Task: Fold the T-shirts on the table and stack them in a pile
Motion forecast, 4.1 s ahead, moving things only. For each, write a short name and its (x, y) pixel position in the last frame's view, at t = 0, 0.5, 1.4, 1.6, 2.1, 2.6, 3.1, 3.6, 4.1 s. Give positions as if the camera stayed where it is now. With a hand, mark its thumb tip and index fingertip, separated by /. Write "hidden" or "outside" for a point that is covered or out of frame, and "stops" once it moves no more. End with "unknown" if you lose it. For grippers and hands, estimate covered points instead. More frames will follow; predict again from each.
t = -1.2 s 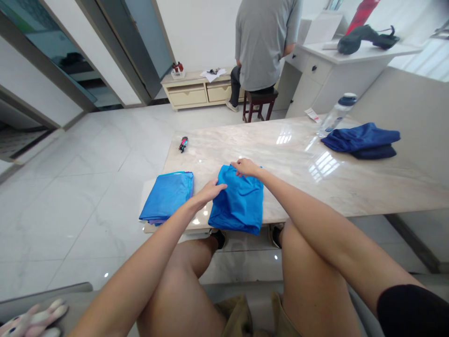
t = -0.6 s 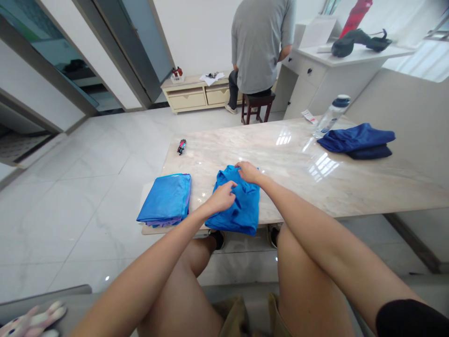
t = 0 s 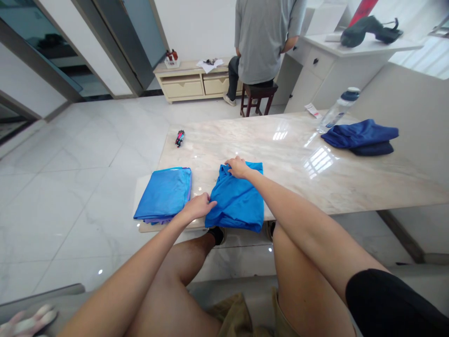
bright blue T-shirt with white print: (236, 198) (237, 198) (251, 192) (251, 193) (256, 194) (261, 196) (259, 196) (264, 194) (260, 193)
left hand: (216, 203)/(211, 204) (208, 184)/(207, 186) (234, 173)/(221, 170) (237, 173)/(224, 169) (246, 183)/(236, 164) (259, 192)/(256, 188) (249, 191)/(240, 177) (253, 183)/(247, 171) (326, 200)/(306, 193)
right hand: (230, 170)/(225, 165) (237, 164)/(230, 166) (307, 174)/(303, 173) (293, 173)/(294, 170) (298, 225)/(288, 221) (295, 181)/(301, 176) (301, 179)/(304, 179) (315, 169)/(318, 173) (304, 177)/(309, 180)

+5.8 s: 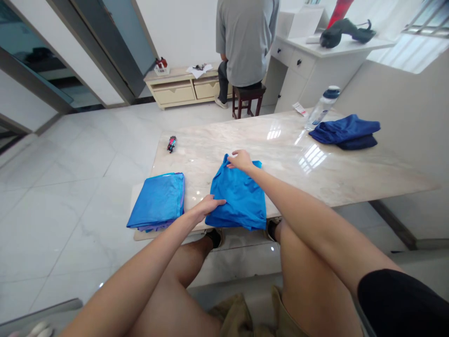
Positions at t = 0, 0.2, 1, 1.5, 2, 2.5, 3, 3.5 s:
bright blue T-shirt with white print: (237, 196) (236, 197) (237, 196) (240, 182) (251, 168) (251, 161) (248, 165) (252, 172)
left hand: (227, 203)/(221, 201) (217, 213)/(208, 211) (233, 189)/(224, 190) (226, 170)/(221, 175) (225, 147)/(221, 151) (236, 158)/(225, 143) (223, 157)/(221, 153) (221, 154)/(220, 164)
right hand: (229, 159)/(230, 155) (234, 174)/(232, 173) (255, 185)/(262, 190) (260, 162)/(261, 168) (285, 138)/(279, 129) (278, 149)/(275, 137) (279, 144)/(273, 143) (278, 143)/(275, 148)

